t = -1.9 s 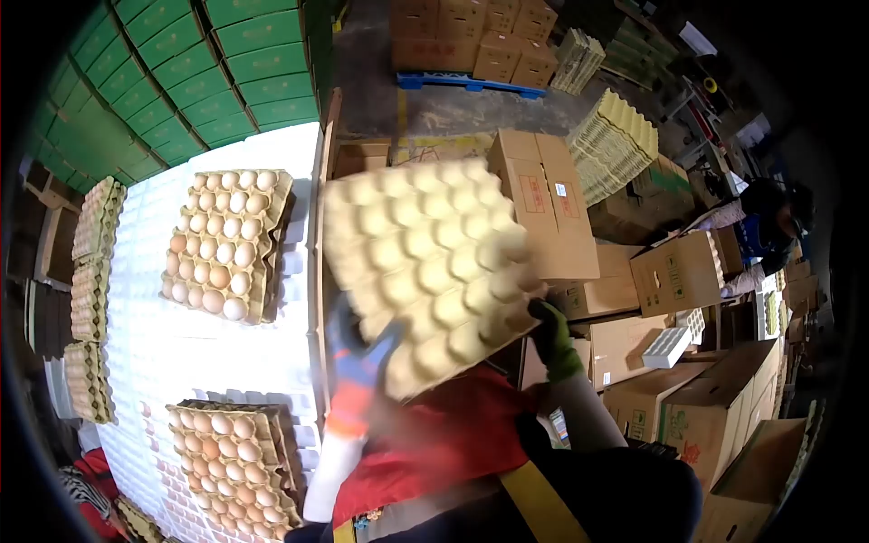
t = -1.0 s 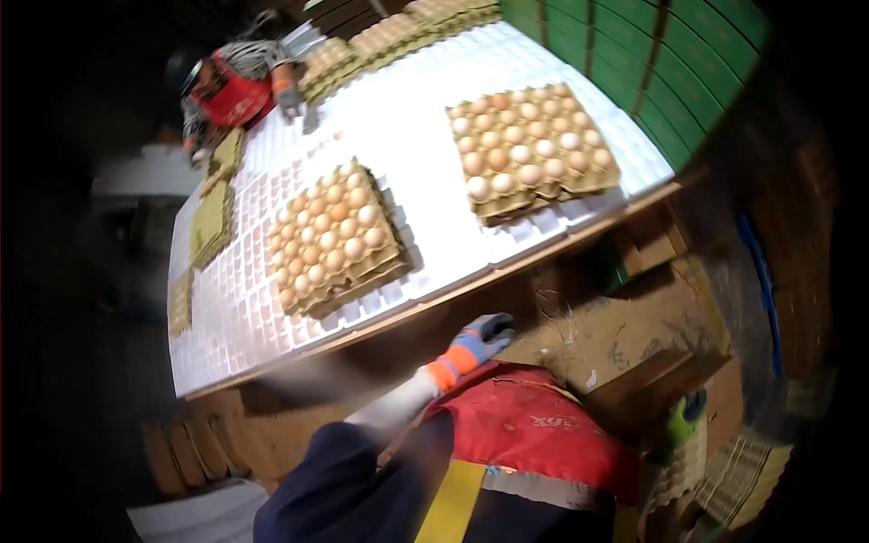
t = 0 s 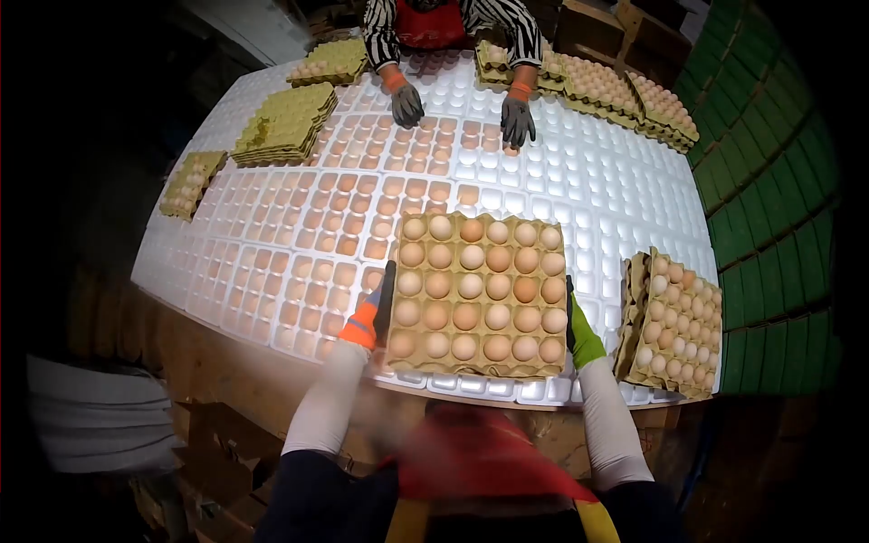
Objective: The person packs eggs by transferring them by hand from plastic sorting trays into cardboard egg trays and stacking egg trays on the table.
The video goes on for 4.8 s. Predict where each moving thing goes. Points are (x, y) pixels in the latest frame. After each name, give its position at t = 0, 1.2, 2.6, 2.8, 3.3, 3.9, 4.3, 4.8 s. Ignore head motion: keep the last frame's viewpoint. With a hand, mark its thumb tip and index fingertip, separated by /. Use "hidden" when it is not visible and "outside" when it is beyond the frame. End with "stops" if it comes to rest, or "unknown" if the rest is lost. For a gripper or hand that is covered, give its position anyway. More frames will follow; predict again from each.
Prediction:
stack of filled egg trays: (478, 295) (289, 279) stops
handful of eggs: hidden hidden (659, 333) (652, 331) (659, 290) (519, 248) (467, 159) (480, 166)
handful of eggs: hidden hidden (693, 344) (666, 340) (712, 320) (648, 308) (498, 156) (507, 166)
left hand: (388, 264)/(401, 261) (214, 264)/(220, 261) (653, 344)/(667, 320) (652, 337)/(652, 319) (657, 321)/(658, 307) (524, 249)/(515, 235) (474, 159)/(469, 149) (492, 174)/(498, 155)
right hand: (567, 281)/(545, 280) (359, 272)/(365, 272) (682, 356)/(689, 328) (666, 342)/(665, 324) (714, 323)/(706, 302) (651, 298)/(636, 280) (496, 158)/(498, 143) (504, 169)/(507, 155)

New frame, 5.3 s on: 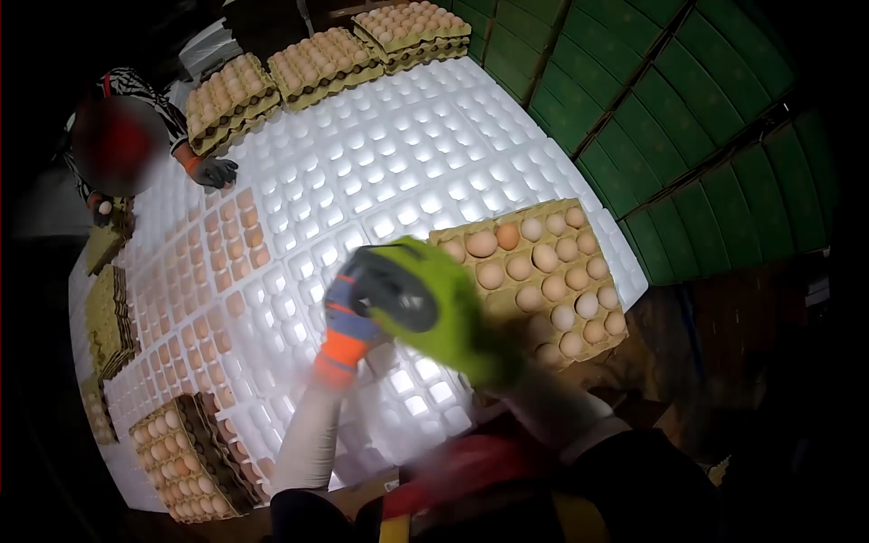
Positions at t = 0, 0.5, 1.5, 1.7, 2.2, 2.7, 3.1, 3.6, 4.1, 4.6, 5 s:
handful of eggs: hidden (427, 263) (441, 252) (383, 283) (275, 291) (276, 226) (281, 229) (288, 224) stops
handful of eggs: hidden (549, 224) (544, 225) (460, 251) (329, 260) (310, 202) (319, 208) stops
handful of eggs: hidden hidden hidden hidden hidden hidden hidden hidden hidden (539, 328) (515, 302)
handful of eggs: hidden hidden hidden hidden hidden hidden hidden hidden hidden (580, 321) (606, 276)
left hand: (390, 289)/(379, 262) (442, 266)/(434, 242) (447, 264)/(446, 233) (364, 284)/(383, 259) (266, 286)/(273, 276) (286, 232)/(280, 218) (291, 236)/(288, 222) (288, 241)/(290, 222) (551, 372)/(551, 348) (550, 346)/(542, 318) (530, 317)/(529, 288)
right hand: (376, 291)/(371, 255) (562, 229)/(534, 209) (550, 217)/(524, 214) (465, 272)/(436, 235) (313, 256)/(319, 250) (309, 195)/(309, 184) (335, 190)/(333, 179) (435, 125)/(423, 111) (584, 345)/(581, 327) (597, 307)/(581, 281) (619, 289)/(593, 259)

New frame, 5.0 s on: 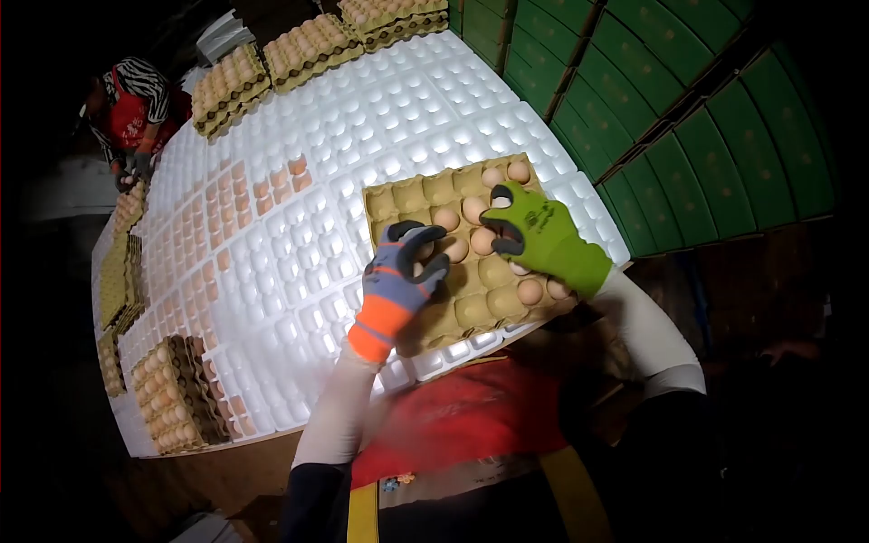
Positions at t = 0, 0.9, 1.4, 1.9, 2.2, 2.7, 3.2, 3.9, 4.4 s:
handful of eggs: (428, 250) (346, 226) (317, 152) (332, 153) stops
handful of eggs: (502, 217) (407, 188) (345, 134) (365, 147) stops
handful of eggs: hidden hidden hidden hidden hidden (443, 210) (487, 177) (502, 192) (376, 213)
handful of eggs: hidden hidden hidden hidden hidden (498, 198) (549, 187) (552, 213) (471, 195)
left hand: (435, 264)/(435, 234) (335, 224)/(349, 205) (321, 157)/(315, 146) (355, 153)/(352, 128) (342, 158)/(348, 139) (443, 212)/(442, 183) (498, 179)/(493, 157) (498, 188)/(502, 179) (336, 193)/(378, 182)
right hand: (522, 234)/(498, 202) (435, 160)/(421, 161) (344, 131)/(349, 122) (361, 135)/(358, 130) (395, 111)/(389, 107) (535, 194)/(507, 161) (539, 195)/(541, 168) (552, 227)/(543, 198) (453, 178)/(435, 178)

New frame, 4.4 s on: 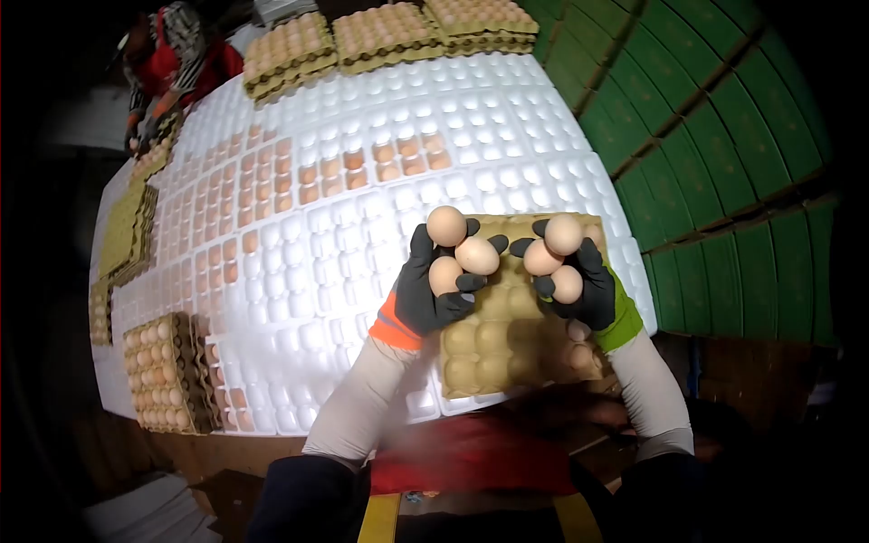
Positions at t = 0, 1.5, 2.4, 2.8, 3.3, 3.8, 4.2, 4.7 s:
handful of eggs: (456, 251) (335, 215) (327, 228) stops
handful of eggs: (558, 258) (365, 219) stops
brown egg: (593, 235) (593, 235) (385, 257) (204, 306) (252, 338) (465, 311) (491, 302) (491, 302)
handful of eggs: hidden hidden hidden hidden hidden (602, 354) (609, 356) (621, 322)
left hand: (424, 223)/(474, 223) (357, 232)/(357, 216) (369, 287)/(354, 248) (204, 324)/(189, 304) (245, 352)/(231, 330) (458, 331)/(459, 296) (580, 376)/(587, 352) (600, 358)/(601, 328)
right hand: (555, 244)/(532, 234) (484, 207)/(492, 174) (383, 266)/(383, 274) (277, 305)/(279, 304) (285, 344)/(282, 330) (600, 368)/(607, 352) (609, 369)/(620, 350) (620, 341)/(629, 311)

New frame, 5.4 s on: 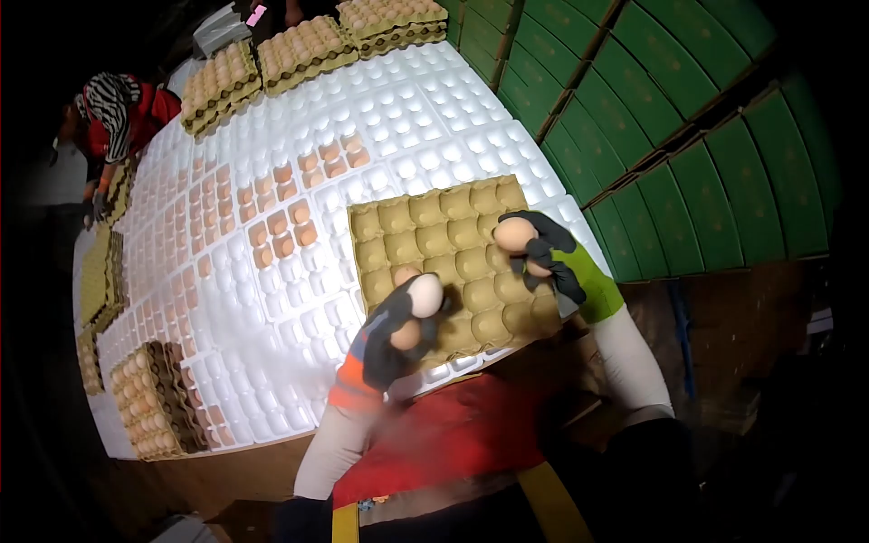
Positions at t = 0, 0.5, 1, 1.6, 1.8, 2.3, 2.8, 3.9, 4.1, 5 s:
cardboard egg tray: (455, 269) (455, 269) (455, 269) (455, 269) (455, 269) (447, 265) (353, 275) (412, 266) (415, 272) (413, 261)
brown egg: (406, 277) (406, 277) (406, 277) (406, 277) (406, 277) (409, 277) (322, 294) (376, 276) (366, 278) (347, 274)
handful of eggs: (415, 310) (245, 325) (208, 279) stops
handful of eggs: (523, 246) (289, 302) (235, 251) (234, 257) stops
pale egg: hidden hidden hidden hidden hidden hidden hidden hidden (264, 252) (345, 239)
left hand: (405, 298)/(435, 287) (234, 329)/(239, 316) (210, 275)/(201, 261) (199, 296)/(196, 284) (242, 303)/(242, 286) (378, 322)/(361, 301) (296, 346)/(281, 328) (266, 247)/(253, 244) (267, 254)/(252, 250) (306, 292)/(305, 276)
right hand: (508, 255)/(498, 231) (263, 316)/(268, 296) (217, 262)/(214, 243) (185, 279)/(178, 258) (275, 303)/(255, 273) (528, 276)/(536, 257) (436, 261)/(444, 233) (495, 281)/(502, 266) (504, 281)/(507, 269) (492, 280)/(501, 264)

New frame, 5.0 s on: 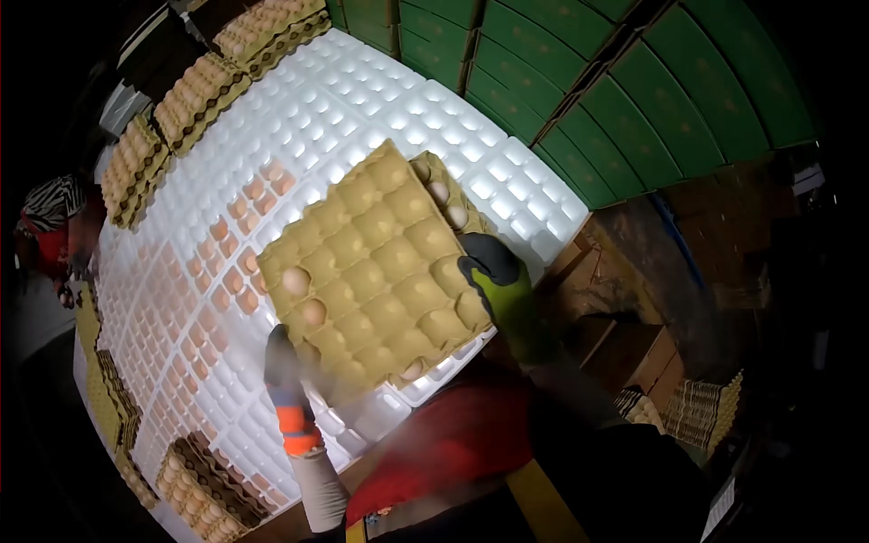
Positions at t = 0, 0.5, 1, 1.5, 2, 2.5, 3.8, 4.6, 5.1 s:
cardboard egg tray: (373, 271) (282, 381) outside (192, 514) hidden hidden hidden hidden hidden
brown egg: (314, 312) (275, 424) outside (207, 536) hidden hidden hidden hidden hidden
pale egg: (295, 281) (232, 419) outside (213, 532) hidden hidden hidden hidden hidden
handful of eggs: hidden hidden hidden hidden hidden (409, 366) (259, 377) (251, 340) (251, 340)
handful of eggs: hidden hidden hidden hidden (429, 340) (454, 300) (288, 333) (277, 321) (277, 321)
left hand: (283, 346)/(276, 328) (260, 473)/(252, 458) outside (209, 537)/(213, 537) (215, 488)/(204, 477) (415, 383)/(394, 365) (264, 379)/(248, 374) (219, 360)/(205, 347) (242, 367)/(234, 355)
right hand: (461, 264)/(464, 243) (370, 304)/(355, 282) (254, 447)/(253, 428) (274, 459)/(269, 446) (400, 370)/(393, 351) (447, 338)/(421, 299) (286, 353)/(270, 333) (268, 305)/(257, 287) (393, 172)/(376, 147)

